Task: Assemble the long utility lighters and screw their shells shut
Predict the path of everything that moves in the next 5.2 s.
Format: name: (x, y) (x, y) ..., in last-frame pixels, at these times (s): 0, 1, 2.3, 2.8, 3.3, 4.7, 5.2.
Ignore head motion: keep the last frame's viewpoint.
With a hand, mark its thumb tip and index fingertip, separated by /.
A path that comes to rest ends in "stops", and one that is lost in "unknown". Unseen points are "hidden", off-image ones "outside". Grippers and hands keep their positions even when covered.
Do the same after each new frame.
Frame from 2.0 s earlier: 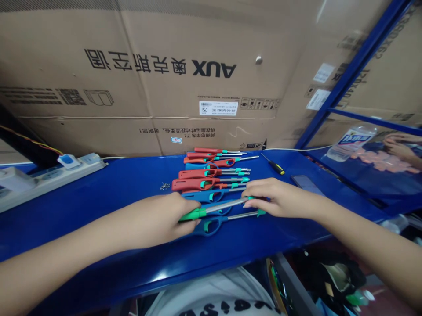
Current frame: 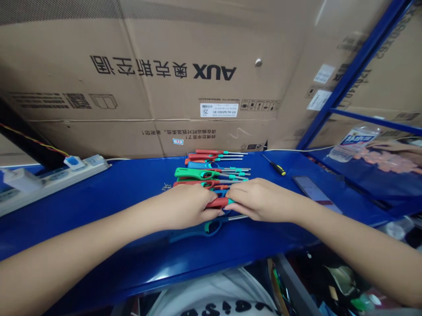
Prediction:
red utility lighter: (223, 203) (211, 193) (209, 179) stops
orange utility lighter: (215, 157) (215, 157) (230, 212) (205, 240) hidden hidden (211, 170)
red utility lighter: (210, 162) (210, 162) (210, 162) (210, 162) (219, 156) (222, 174) (192, 228)
left hand: (220, 211)/(205, 214) (203, 206)/(202, 198) (230, 226)/(218, 227) (194, 257)/(183, 257) unknown
right hand: (228, 207)/(234, 205) (226, 174)/(229, 182) (236, 218)/(241, 215) (254, 243)/(252, 242) (228, 159)/(222, 153) (231, 177)/(230, 177) (242, 238)/(250, 235)

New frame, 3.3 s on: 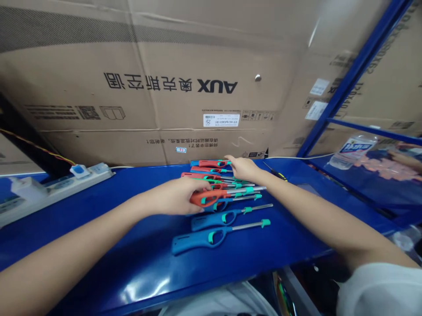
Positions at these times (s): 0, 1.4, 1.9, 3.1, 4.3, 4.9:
red utility lighter: (222, 164) (227, 183) (200, 239) (211, 170) (214, 173) (214, 173)
red utility lighter: hidden hidden hidden (244, 151) (202, 233) (202, 166)
right hand: (231, 167)/(225, 161) (235, 186)/(234, 186) (249, 249)/(256, 245) (257, 157)/(257, 157) (260, 232)/(259, 230) (235, 172)/(232, 170)

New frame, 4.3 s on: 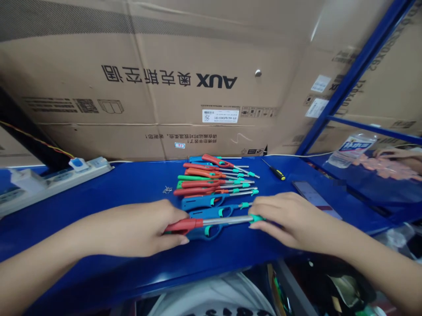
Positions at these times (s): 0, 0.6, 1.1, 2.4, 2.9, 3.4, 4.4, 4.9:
green utility lighter: (208, 179) (208, 179) (208, 179) (208, 179) (208, 179) (208, 179) (210, 168) (210, 168)
red utility lighter: (212, 184) (212, 184) (212, 184) (212, 184) (212, 184) (212, 184) (213, 172) (214, 173)
orange utility lighter: (213, 174) (213, 174) (213, 174) (213, 174) (213, 174) (213, 174) (216, 165) (217, 165)
red utility lighter: (196, 224) (199, 161) (211, 160) (215, 157) stops
blue utility lighter: (211, 160) hidden hidden (228, 212) (231, 248) (213, 225) (220, 205) (223, 204)
blue utility lighter: (211, 231) (211, 231) (211, 231) (211, 231) (211, 231) (214, 218) (218, 196) (215, 198)
blue utility lighter: (225, 212) (225, 212) (225, 212) (225, 212) (225, 212) (225, 212) (217, 189) (219, 189)
blue utility lighter: (216, 201) (216, 201) (216, 201) (216, 201) (216, 201) (216, 201) (214, 183) (217, 185)
red utility lighter: (208, 190) (208, 190) (208, 190) (208, 190) (208, 190) (208, 190) (210, 177) (211, 178)
left hand: (187, 236)/(173, 238) (198, 176)/(199, 168) (206, 173)/(215, 157) (228, 223)/(223, 224) unknown
right hand: (253, 224)/(253, 223) (233, 168)/(230, 166) (221, 155)/(218, 156) (235, 219)/(233, 214) (248, 250)/(242, 244) (251, 221)/(247, 221) (228, 206)/(221, 184) (234, 171)/(236, 170)

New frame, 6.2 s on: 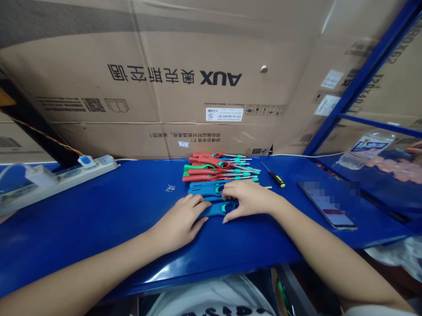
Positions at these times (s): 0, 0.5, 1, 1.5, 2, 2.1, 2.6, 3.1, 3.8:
blue utility lighter: (224, 208) (222, 209) (222, 216) (221, 218) (222, 214) (221, 210) (207, 204) (199, 191) (202, 198)
metal lighter nozzle tube: hidden hidden hidden hidden (261, 213) (259, 214) (234, 198) (236, 192) (237, 190)
left hand: (207, 217)/(213, 208) (208, 219)/(210, 210) (211, 225)/(211, 216) (214, 227)/(217, 216) (215, 222)/(216, 213) (215, 220)/(215, 210) (208, 206)/(207, 196) (204, 200)/(198, 189) (205, 205)/(203, 206)
right hand: (223, 219)/(227, 203) (219, 225)/(224, 204) (221, 236)/(226, 213) (220, 234)/(223, 214) (230, 223)/(233, 210) (231, 215)/(235, 208) (225, 202)/(232, 205) (228, 195)/(235, 200) (232, 192)/(237, 196)

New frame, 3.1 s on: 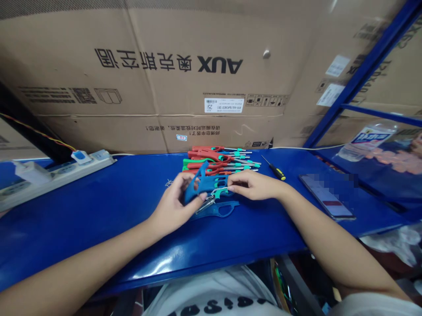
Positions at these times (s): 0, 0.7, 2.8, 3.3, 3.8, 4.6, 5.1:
blue utility lighter: (200, 186) (203, 193) (206, 215) (167, 221) (157, 195) (142, 159) (142, 159)
blue utility lighter: (217, 192) (217, 192) (217, 192) (217, 192) (229, 193) (231, 200) (228, 210)
blue utility lighter: (220, 185) (220, 185) (220, 185) (220, 185) (220, 185) (216, 190) (220, 195)
metal lighter nozzle tube: (237, 186) (239, 184) (287, 157) (291, 160) stops
left hand: (205, 195)/(198, 184) (205, 199)/(204, 200) (200, 220)/(209, 211) (148, 225)/(166, 220) unknown
right hand: (229, 189)/(236, 194) (233, 186)/(238, 190) (278, 157)/(276, 158) (244, 171)/(242, 171) (232, 200)/(231, 189) (229, 213)/(231, 196) (229, 225)/(226, 206)

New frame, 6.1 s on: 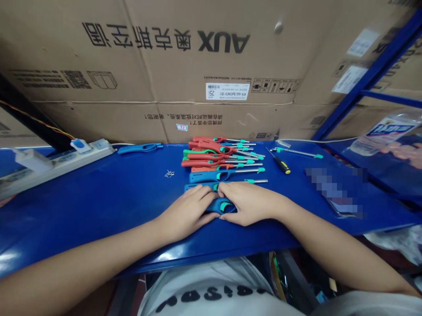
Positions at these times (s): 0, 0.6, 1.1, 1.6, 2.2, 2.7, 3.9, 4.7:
blue utility lighter: (224, 206) (220, 191) (204, 189) (206, 200) (203, 187) (181, 171) (204, 196) (208, 210)
metal lighter nozzle tube: hidden hidden (238, 184) (238, 188) (243, 181) (245, 158) (242, 185) (290, 150)
left hand: (219, 216)/(220, 201) (215, 202)/(215, 194) (203, 198)/(202, 190) (207, 202)/(208, 199) (190, 185)/(197, 180) (191, 176)/(190, 174) (209, 208)/(211, 198) (194, 216)/(206, 204)
right hand: (223, 218)/(223, 203) (230, 196)/(234, 195) (228, 189)/(234, 190) (227, 191)/(230, 194) (230, 179)/(234, 184) (237, 163)/(240, 169) (229, 192)/(235, 193) (280, 149)/(279, 150)

